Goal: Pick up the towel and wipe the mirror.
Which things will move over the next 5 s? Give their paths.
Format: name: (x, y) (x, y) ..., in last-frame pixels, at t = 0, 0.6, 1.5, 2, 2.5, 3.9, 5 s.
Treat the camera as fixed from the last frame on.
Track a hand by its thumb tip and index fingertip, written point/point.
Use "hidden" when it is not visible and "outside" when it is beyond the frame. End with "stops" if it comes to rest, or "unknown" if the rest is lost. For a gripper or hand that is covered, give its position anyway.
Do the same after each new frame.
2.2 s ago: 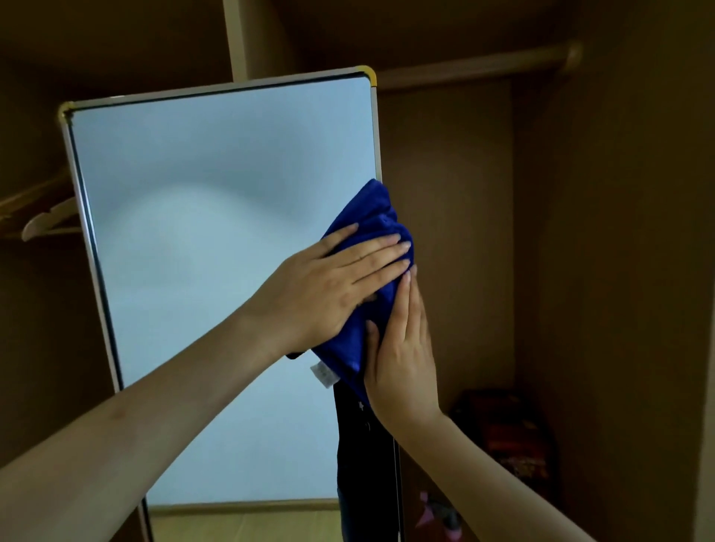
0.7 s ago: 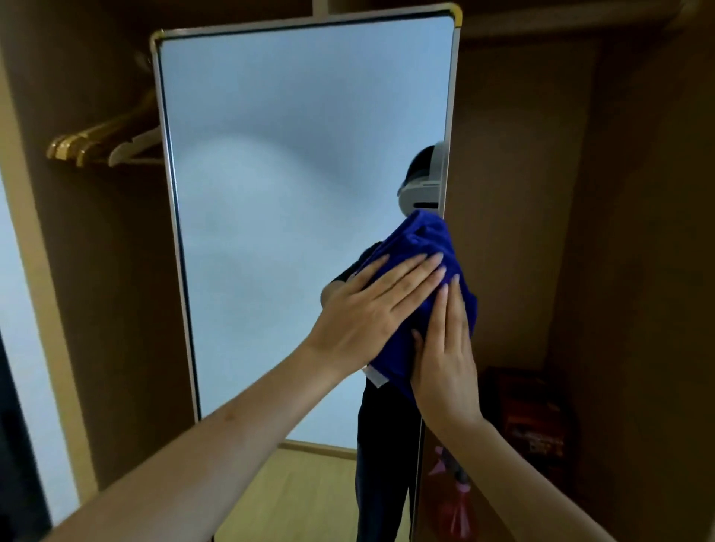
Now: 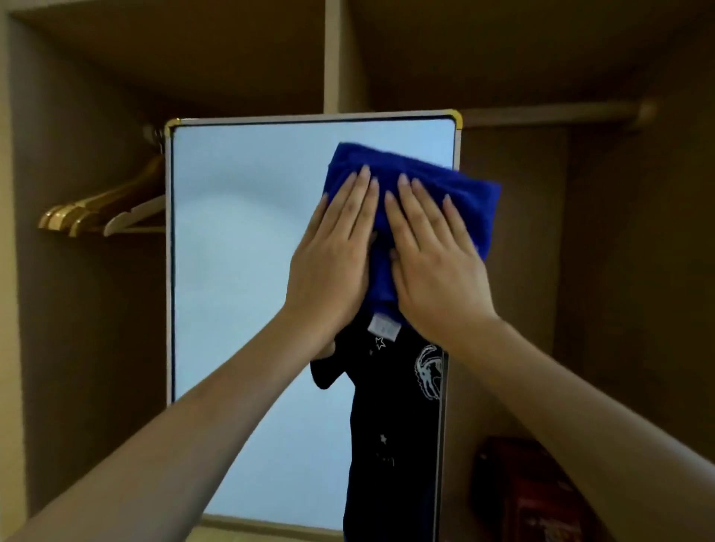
blue towel: (404, 224) (336, 192) (271, 224) (262, 233) (179, 310) (244, 213) (245, 270)
left hand: (361, 232)/(361, 183) (301, 180)/(290, 136) (237, 213)/(205, 163) (223, 232)/(215, 222) (187, 304)/(208, 255) (186, 164)/(184, 151) (172, 220)/(193, 216)
right hand: (394, 248)/(396, 196) (327, 194)/(321, 143) (262, 225)/(259, 175) (263, 241)/(266, 192) (210, 254)/(165, 272) (295, 157)/(287, 132) (209, 258)/(228, 205)

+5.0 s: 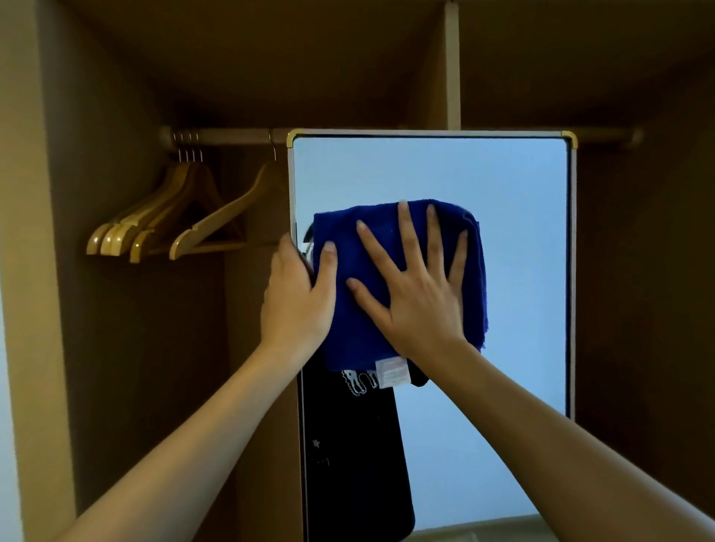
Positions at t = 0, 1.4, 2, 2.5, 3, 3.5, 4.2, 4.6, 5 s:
blue towel: (398, 285) (470, 302) (527, 233) (527, 370) (523, 304) (498, 368) (461, 536) (529, 407) (516, 523)
left hand: (335, 237)/(309, 232) (312, 308)/(309, 306) (333, 342)/(304, 332) (330, 342)/(301, 326) (329, 344)/(295, 322) (331, 346)/(312, 342) (332, 347)/(296, 329) (335, 348)/(291, 330) (328, 370)/(293, 339)
right hand: (354, 275)/(369, 219) (428, 291)/(447, 239) (487, 218)/(509, 167) (483, 359)/(498, 305) (481, 293)/(501, 243) (452, 354)/(470, 303) outside/(423, 484) (490, 390)/(511, 341) (475, 512)/(483, 453)

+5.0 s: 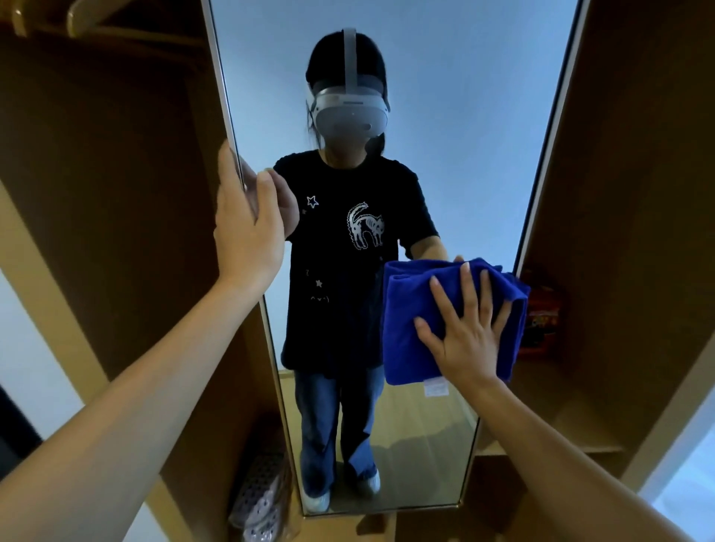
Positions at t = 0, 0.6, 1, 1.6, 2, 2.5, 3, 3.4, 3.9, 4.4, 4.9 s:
blue towel: (451, 323) (432, 312) (322, 323) (375, 372) (447, 378) (469, 389) (439, 469) outside outside outside (421, 481)
tall framed mirror door: (388, 229) (391, 240) (386, 250) (391, 260) (384, 323) stops
left hand: (266, 172)/(230, 140) (266, 298)/(278, 291) (236, 293)/(277, 296) (259, 302)/(268, 289) (333, 375)/(300, 358) (439, 386)/(428, 382) (437, 458)/(430, 460) (413, 521)/(418, 523) outside outside (388, 445)/(386, 459)
right hand: (419, 316)/(434, 270) (393, 304)/(412, 259) (287, 324)/(290, 277) (348, 384)/(339, 345) (416, 382)/(414, 341) (437, 387)/(446, 347) (432, 486)/(449, 435) outside/(437, 503) outside outside/(404, 521) (448, 446)/(471, 431)

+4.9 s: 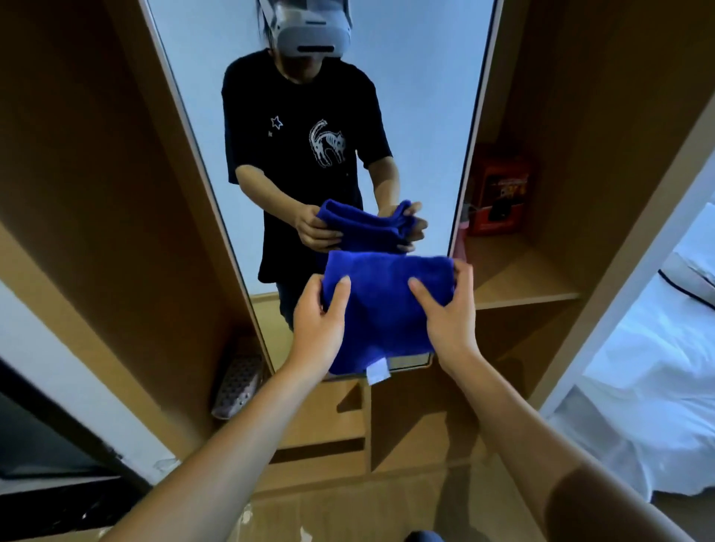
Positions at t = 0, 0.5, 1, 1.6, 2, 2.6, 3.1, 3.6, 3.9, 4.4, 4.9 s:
blue towel: (384, 311) (381, 277) (387, 345) (400, 353) (398, 385) (322, 388) (351, 390) (359, 358) (376, 348) (472, 283) (528, 259)
left hand: (348, 276)/(347, 293) (355, 257)/(337, 263) (364, 325)/(351, 335) (381, 340)/(364, 341) (377, 367)/(361, 377) (297, 371)/(284, 382) (328, 375)/(318, 387) (328, 330)/(315, 340) (338, 297)/(330, 295) (421, 231)/(408, 223) (494, 228)/(496, 196)
right hand: (411, 278)/(436, 262) (404, 249)/(420, 238) (407, 326)/(419, 318) (416, 336)/(423, 330) (412, 364)/(420, 361) (339, 370)/(347, 368) (369, 373)/(376, 369) (387, 330)/(399, 325) (414, 304)/(425, 289) (516, 261)/(498, 222) (575, 219)/(556, 213)

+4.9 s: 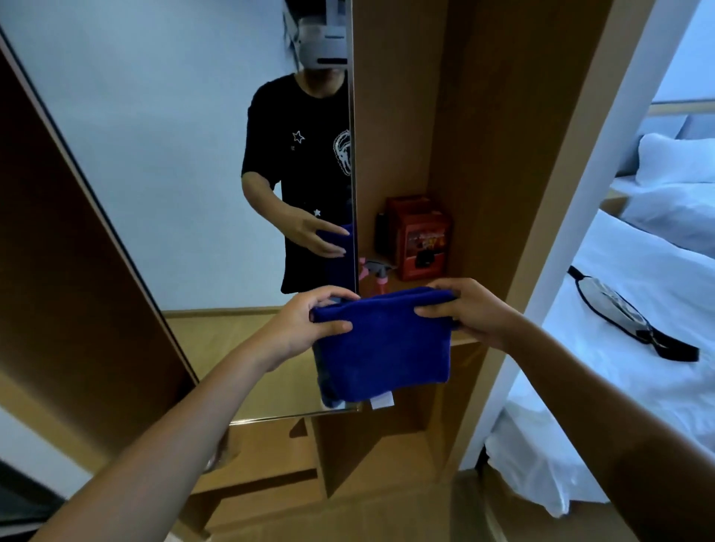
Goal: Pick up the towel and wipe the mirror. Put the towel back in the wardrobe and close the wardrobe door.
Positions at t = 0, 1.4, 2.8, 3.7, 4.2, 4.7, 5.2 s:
blue towel: (383, 344) (456, 328) (434, 304) (437, 302) (447, 303) stops
left hand: (353, 322)/(358, 295) (427, 305)/(417, 296) (427, 306)/(420, 303) (427, 298)/(416, 289) (407, 292)/(401, 281) (403, 317)/(396, 293) (393, 293)/(390, 256)
right hand: (419, 310)/(413, 301) (469, 312)/(454, 293) (433, 298)/(427, 288) (433, 296)/(430, 287) (414, 272)/(415, 263) (399, 241)/(395, 234) (386, 170)/(381, 157)

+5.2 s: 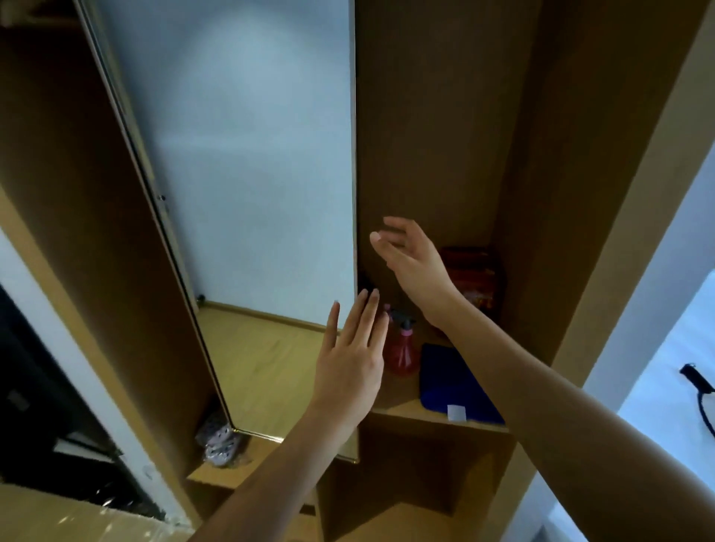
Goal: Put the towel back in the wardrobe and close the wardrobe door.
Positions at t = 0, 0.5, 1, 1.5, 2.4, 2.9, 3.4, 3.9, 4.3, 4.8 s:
tall framed mirror door: (257, 201) (275, 167) (272, 177) (274, 185) (207, 210) (165, 216) (150, 205) (100, 168) (105, 176) (139, 171)
left hand: (376, 351)/(381, 313) (364, 282)/(333, 256) (361, 301)/(343, 252) (345, 311)/(324, 271) (253, 351)/(228, 306) (214, 342)/(179, 296) (198, 323)/(160, 275) (199, 327)/(169, 279) (202, 325)/(178, 277) (216, 308)/(194, 263)
right hand: (372, 230)/(382, 215) (348, 195)/(344, 196) (346, 198)/(344, 215) (324, 213)/(319, 222) (190, 253)/(210, 191) (112, 207)/(126, 135) (103, 167)/(106, 101) (132, 169)/(129, 111) (142, 170)/(131, 109) (168, 165)/(157, 108)

